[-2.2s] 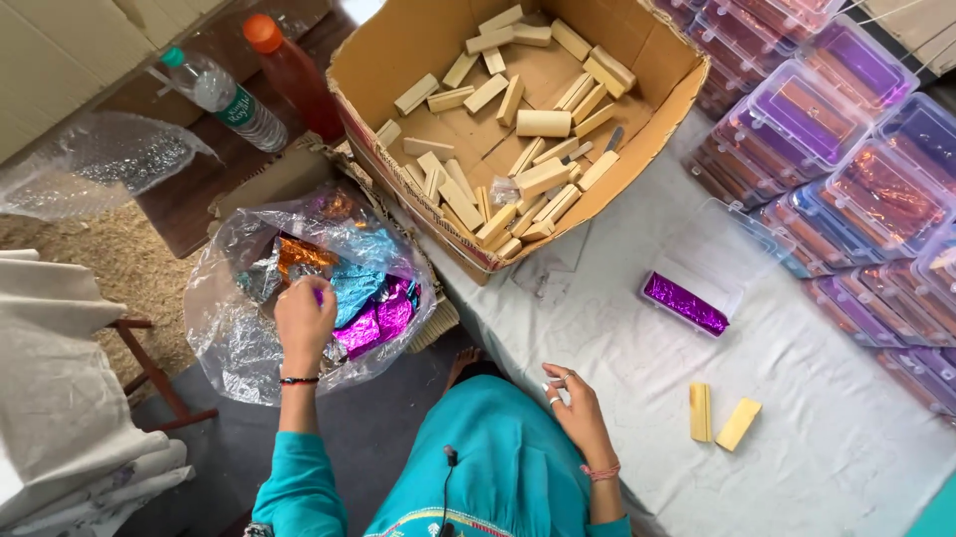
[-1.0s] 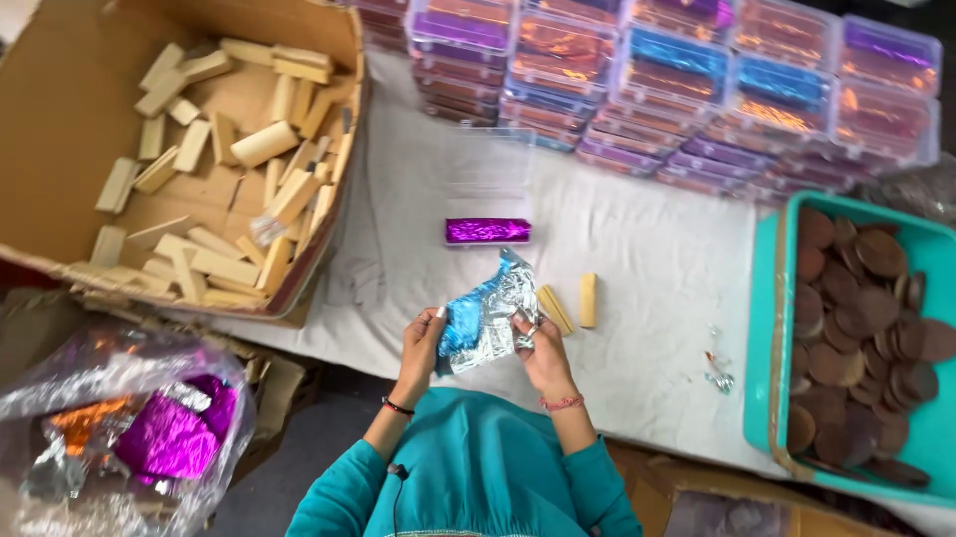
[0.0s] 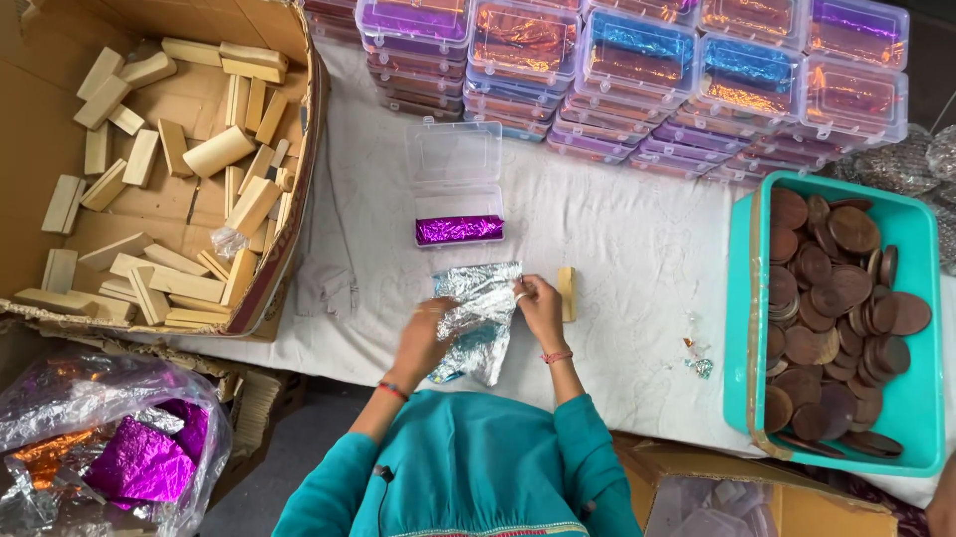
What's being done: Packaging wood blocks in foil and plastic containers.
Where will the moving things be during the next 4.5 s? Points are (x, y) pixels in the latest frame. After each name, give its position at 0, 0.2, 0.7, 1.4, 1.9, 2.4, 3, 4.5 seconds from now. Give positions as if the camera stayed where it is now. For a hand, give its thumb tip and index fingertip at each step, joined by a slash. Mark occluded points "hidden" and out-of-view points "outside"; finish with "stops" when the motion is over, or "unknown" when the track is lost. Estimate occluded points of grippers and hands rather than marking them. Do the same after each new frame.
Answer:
blue foil sheet: (475, 319) (468, 313) (469, 311) (498, 319) (482, 317) (476, 330) (476, 329) (485, 313)
pair of wood blocks: (565, 294) (542, 292) (566, 281) (527, 282) (474, 276) (478, 285) (487, 289) (496, 282)
left hand: (459, 331)/(455, 306) (484, 349)/(475, 289) (475, 349)/(464, 282) (502, 346)/(513, 290) (484, 366)/(485, 318) (469, 313)/(468, 281) (471, 300)/(475, 282) (473, 302)/(482, 276)
right hand: (514, 286)/(516, 284) (540, 293)/(545, 274) (558, 301)/(572, 274) (530, 300)/(529, 270) (481, 296)/(480, 262) (490, 301)/(473, 280) (508, 270)/(506, 253) (518, 295)/(510, 283)

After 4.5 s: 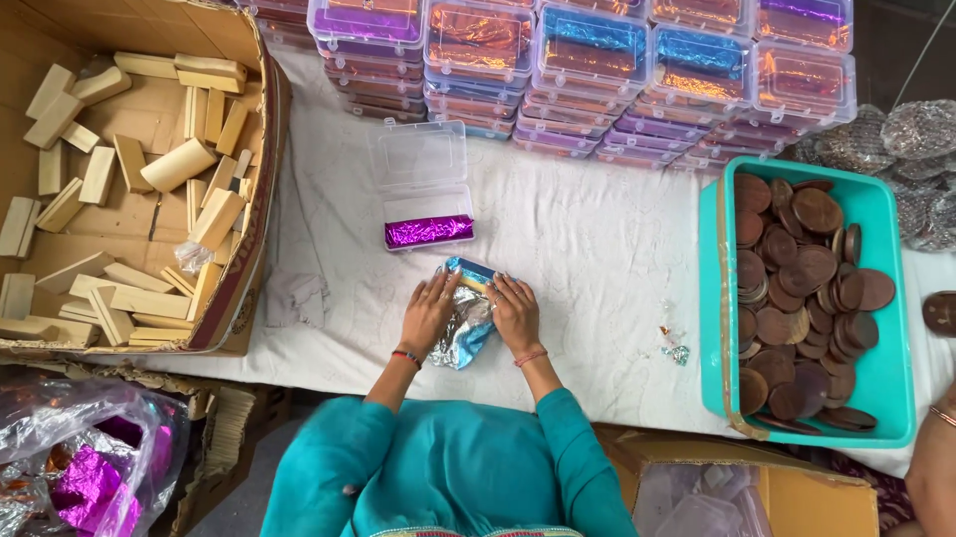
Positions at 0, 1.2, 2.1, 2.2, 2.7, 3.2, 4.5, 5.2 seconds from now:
blue foil sheet: (465, 313) (465, 307) (473, 297) (472, 299) (470, 300) (473, 304) (471, 273) (466, 267)
left hand: (452, 303)/(459, 277) (432, 346)/(441, 338) (450, 285)/(470, 263) (449, 288)/(474, 266) (466, 290)/(478, 264) (456, 284)/(477, 272) (453, 286)/(450, 289) (437, 281)/(442, 287)
right hand: (496, 294)/(488, 283) (499, 294)/(489, 284) (501, 296)/(490, 283) (497, 296)/(489, 282) (497, 292)/(490, 281) (495, 294)/(491, 285) (492, 291)/(496, 286) (520, 282)/(517, 269)

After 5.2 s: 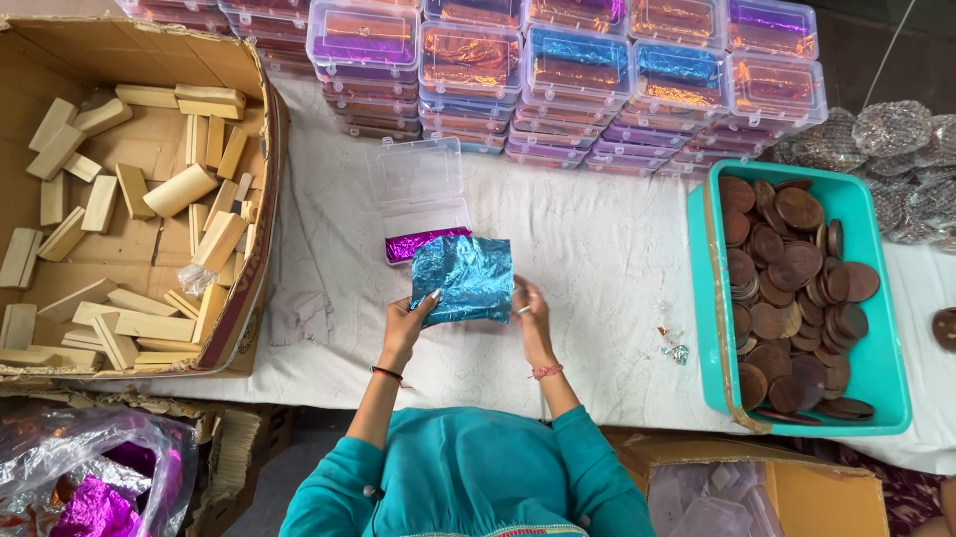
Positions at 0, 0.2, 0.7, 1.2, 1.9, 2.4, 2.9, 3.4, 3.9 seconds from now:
blue foil sheet: (463, 279) (478, 290) (471, 295) (471, 298) (471, 304) (485, 295) (466, 299) (457, 310) (448, 315)
left hand: (435, 294)/(440, 299) (448, 303)/(451, 308) (437, 300)/(434, 292) (443, 310)/(449, 309) (429, 305)/(435, 296) (414, 312)/(420, 308) (459, 304)/(464, 301) (449, 300)/(458, 291) (440, 303)/(438, 297)
right hand: (516, 291)/(512, 278) (487, 308)/(487, 297) (477, 313)/(478, 310) (486, 309)/(485, 305) (483, 316)/(485, 316) (500, 306)/(501, 299) (478, 317)/(478, 315) (483, 308)/(479, 309) (498, 298)/(476, 310)

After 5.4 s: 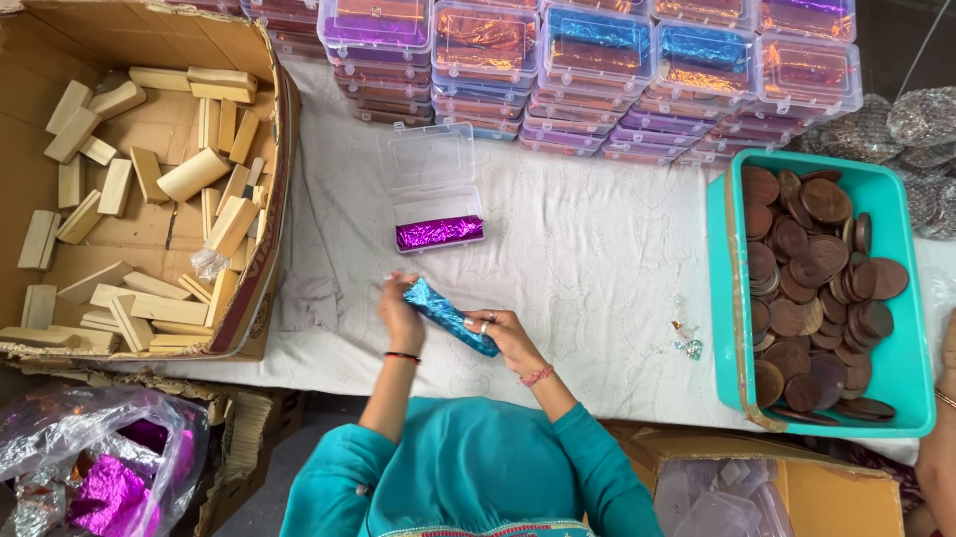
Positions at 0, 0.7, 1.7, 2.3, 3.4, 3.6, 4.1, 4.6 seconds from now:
blue foil sheet: (451, 318) (427, 302) (424, 294) (456, 318) (492, 263) (484, 256) (466, 273) (470, 275)
clear plastic container with purple foil bundle: (439, 219) (439, 219) (439, 219) (439, 219) (444, 230) (463, 267) (476, 291) (474, 292)
left hand: (388, 278)/(400, 272) (419, 292)/(430, 288) (421, 287)/(425, 280) (460, 319)/(472, 297) (403, 255)/(399, 240) (425, 287)/(425, 274) (436, 302)/(421, 276) (459, 299)/(445, 270)
right hand: (468, 324)/(460, 319) (485, 317)/(479, 310) (507, 301)/(499, 292) (469, 334)/(467, 316) (505, 288)/(514, 266) (497, 282)/(503, 259) (484, 286)/(485, 268) (486, 284)/(487, 266)

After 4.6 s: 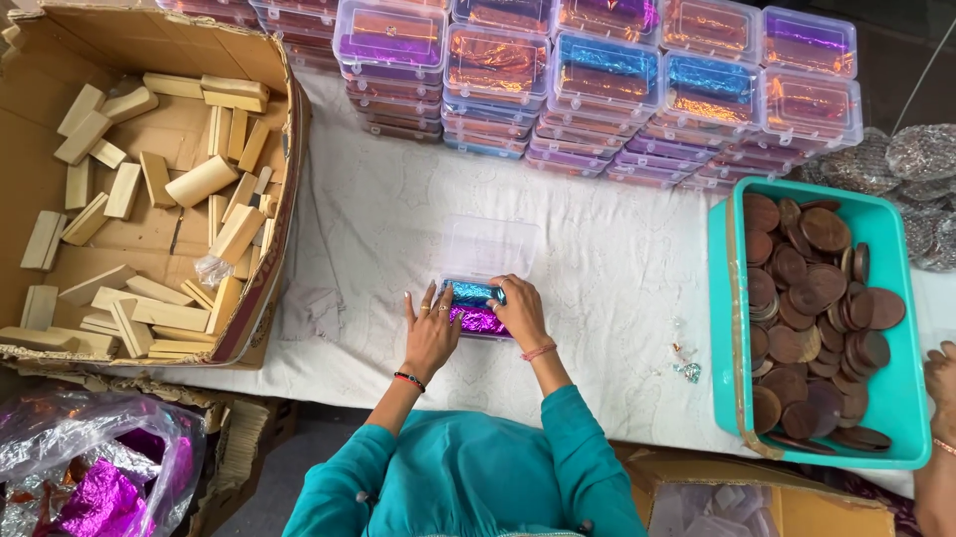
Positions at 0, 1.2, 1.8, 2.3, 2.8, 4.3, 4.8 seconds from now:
blue foil sheet: (474, 292) (481, 292) (481, 292) (481, 292) (480, 289) (695, 217) (695, 217)
clear plastic container with purple foil bundle: (476, 309) (482, 304) (479, 306) (480, 306) (478, 301) (662, 215) (662, 215)
left hand: (461, 315)/(448, 286) (463, 324)/(454, 295) (440, 328)/(417, 299) (441, 329)/(430, 301) (446, 327)/(428, 297) (433, 363)/(424, 332) (249, 356)/(242, 339)
right hand: (489, 301)/(490, 284) (533, 286)/(534, 273) (490, 343)/(489, 324) (489, 341)/(487, 321) (479, 330)/(466, 305) (577, 310)/(587, 289) (375, 329)/(359, 292)

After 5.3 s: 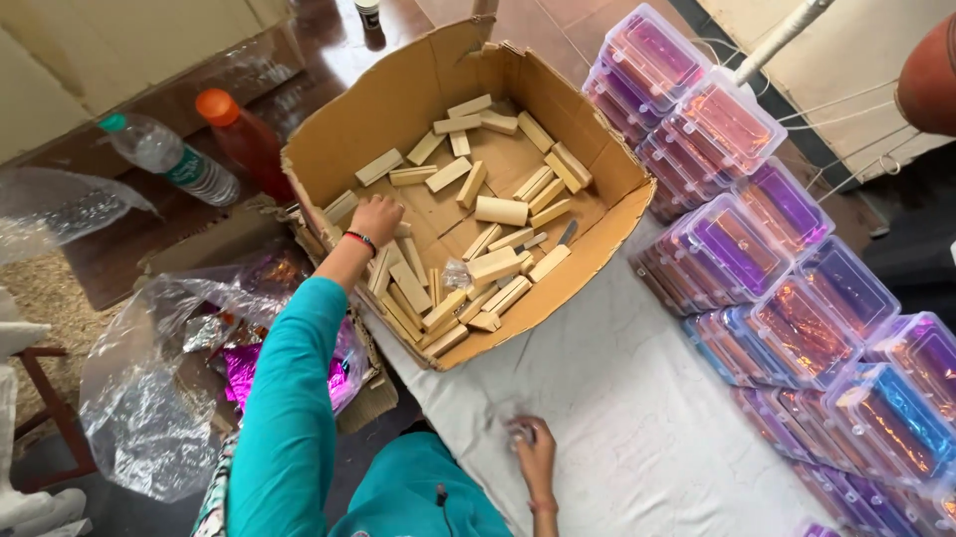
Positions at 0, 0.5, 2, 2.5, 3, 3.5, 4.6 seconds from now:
small pale rag: (508, 425) (543, 410) (548, 416) (549, 432) (552, 422) (552, 425) outside
bunch of pale wood blocks: (399, 228) (413, 232) (551, 342) (568, 350) (557, 362) stops
bunch of pale wood blocks: (493, 265) (493, 265) (493, 265) (493, 265) (508, 265) (555, 286) (570, 316)
left hand: (392, 224)/(400, 215) (411, 237)/(405, 215) (549, 363)/(561, 336) (610, 402)/(609, 362) (504, 279)/(510, 246) (556, 290)/(567, 282) (536, 438)/(536, 407)
right hand: (517, 437)/(513, 423) (554, 430)/(552, 421) (554, 438)/(552, 428) (555, 441)/(552, 435) (553, 439)/(553, 432) (552, 440)/(550, 433) (646, 531)/(644, 511)

